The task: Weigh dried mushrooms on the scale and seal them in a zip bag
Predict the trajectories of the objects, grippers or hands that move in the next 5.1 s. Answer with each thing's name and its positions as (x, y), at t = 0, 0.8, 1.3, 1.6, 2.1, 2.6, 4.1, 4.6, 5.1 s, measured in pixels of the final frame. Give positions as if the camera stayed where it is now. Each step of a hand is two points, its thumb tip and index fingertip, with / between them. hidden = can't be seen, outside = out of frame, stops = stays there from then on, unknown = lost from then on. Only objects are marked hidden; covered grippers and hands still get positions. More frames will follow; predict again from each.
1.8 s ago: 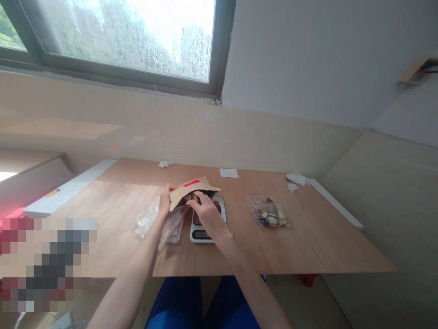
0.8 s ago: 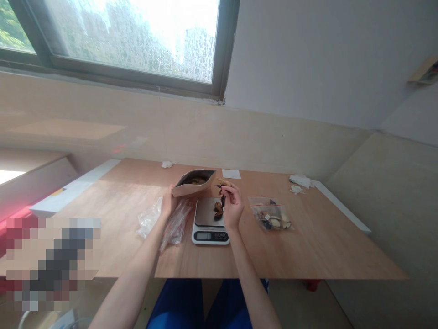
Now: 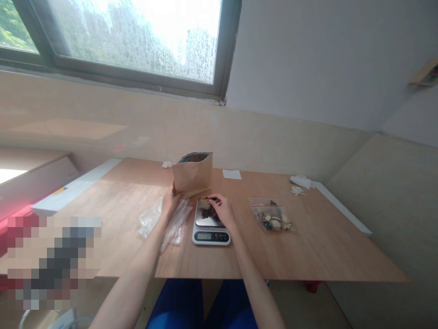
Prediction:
brown kraft paper pouch: (193, 175) (194, 176) (194, 175) (193, 176) (194, 174) (193, 175) (196, 189) stops
right hand: (210, 199)/(207, 198) (207, 197)/(206, 197) (217, 192)/(212, 202) stops

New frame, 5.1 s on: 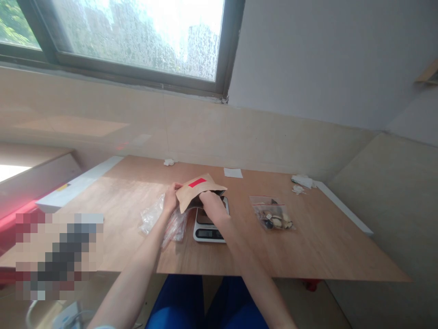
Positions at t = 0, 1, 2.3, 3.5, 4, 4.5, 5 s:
brown kraft paper pouch: (198, 188) (196, 186) (192, 168) stops
dark dried mushroom piece: hidden hidden hidden hidden (212, 209) (231, 208) (249, 207)
right hand: (205, 199)/(196, 204) (208, 191)/(206, 190) (220, 199)/(218, 198) (206, 214)/(206, 211) (210, 204)/(208, 207) unknown

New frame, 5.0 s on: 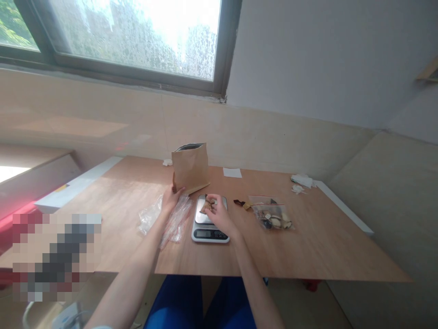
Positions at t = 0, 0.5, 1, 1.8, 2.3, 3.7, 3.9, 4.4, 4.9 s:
dark curved mushroom slice: (239, 203) (239, 203) (239, 203) (239, 203) (238, 203) (218, 200) stops
dark dried mushroom piece: (247, 207) (247, 207) (247, 207) hidden hidden hidden (244, 213) (239, 220) (232, 216)
left hand: (185, 187)/(181, 188) (185, 187)/(181, 187) (185, 187)/(181, 188) (182, 186)/(178, 186) (177, 185)/(172, 183) stops
right hand: (207, 209)/(208, 197) (203, 210)/(200, 209) (207, 210)/(205, 208) (244, 210)/(240, 204) (242, 209)/(239, 204) (241, 212)/(239, 208) (242, 210)/(240, 209) (238, 211)/(235, 213) (235, 210)/(234, 210)

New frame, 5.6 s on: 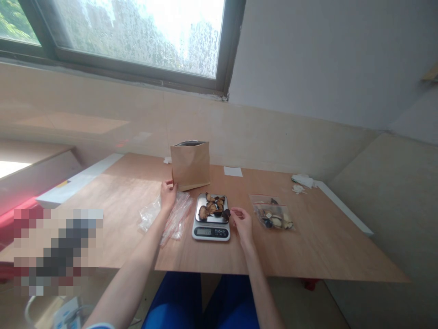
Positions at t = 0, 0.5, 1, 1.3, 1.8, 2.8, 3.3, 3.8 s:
dark curved mushroom slice: (219, 198) (219, 198) (219, 198) (219, 198) (219, 198) (239, 201) (239, 206) (240, 207)
clear zip bag with red seal: (177, 218) (177, 218) (173, 214) (169, 211) (169, 213) (166, 220) (172, 219) (176, 219)
right hand: (230, 209)/(230, 210) (239, 213)/(237, 214) (240, 220)/(236, 220) (241, 220)/(236, 219) (239, 217)/(235, 215) (241, 202)/(237, 200) (241, 210)/(240, 208) (241, 211)/(241, 209)

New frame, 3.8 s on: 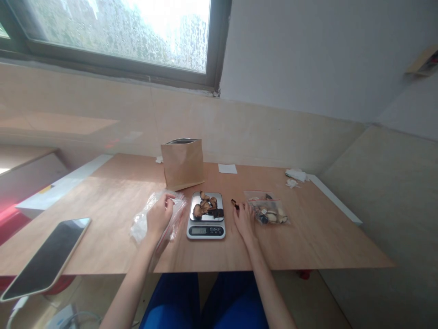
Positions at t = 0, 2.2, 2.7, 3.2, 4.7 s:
brown kraft paper pouch: (183, 164) (192, 187) (192, 185) (184, 163) (185, 164)
left hand: (168, 201)/(173, 200) (173, 190)/(176, 182) (172, 191)/(176, 182) (174, 184)/(172, 187) (174, 184)/(173, 188)

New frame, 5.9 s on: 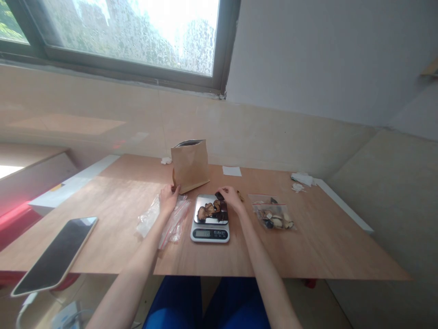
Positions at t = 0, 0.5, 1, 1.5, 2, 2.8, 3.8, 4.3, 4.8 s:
dark curved mushroom slice: (240, 208) (240, 208) (240, 208) (240, 209) (226, 201) stops
dark dried mushroom cap: (219, 196) (202, 200) stops
clear zip bag with red seal: (174, 224) (174, 224) (174, 224) (168, 217) (169, 231) (165, 245) (194, 220) (186, 215) (187, 216)
left hand: (180, 185)/(177, 189) (180, 186)/(177, 189) (175, 185)/(173, 183) (157, 178)/(157, 180) (157, 192)/(163, 195) (179, 224)/(176, 226) (189, 222)/(187, 221) (179, 203)/(176, 206) (182, 203)/(181, 209)
right hand: (219, 188)/(216, 193) (205, 194)/(203, 195) (239, 204)/(236, 201) (240, 212)/(238, 211) (226, 199)/(225, 202) (239, 217)/(230, 221) (209, 219)/(207, 230) (230, 213)/(225, 208) (223, 222)/(217, 217)

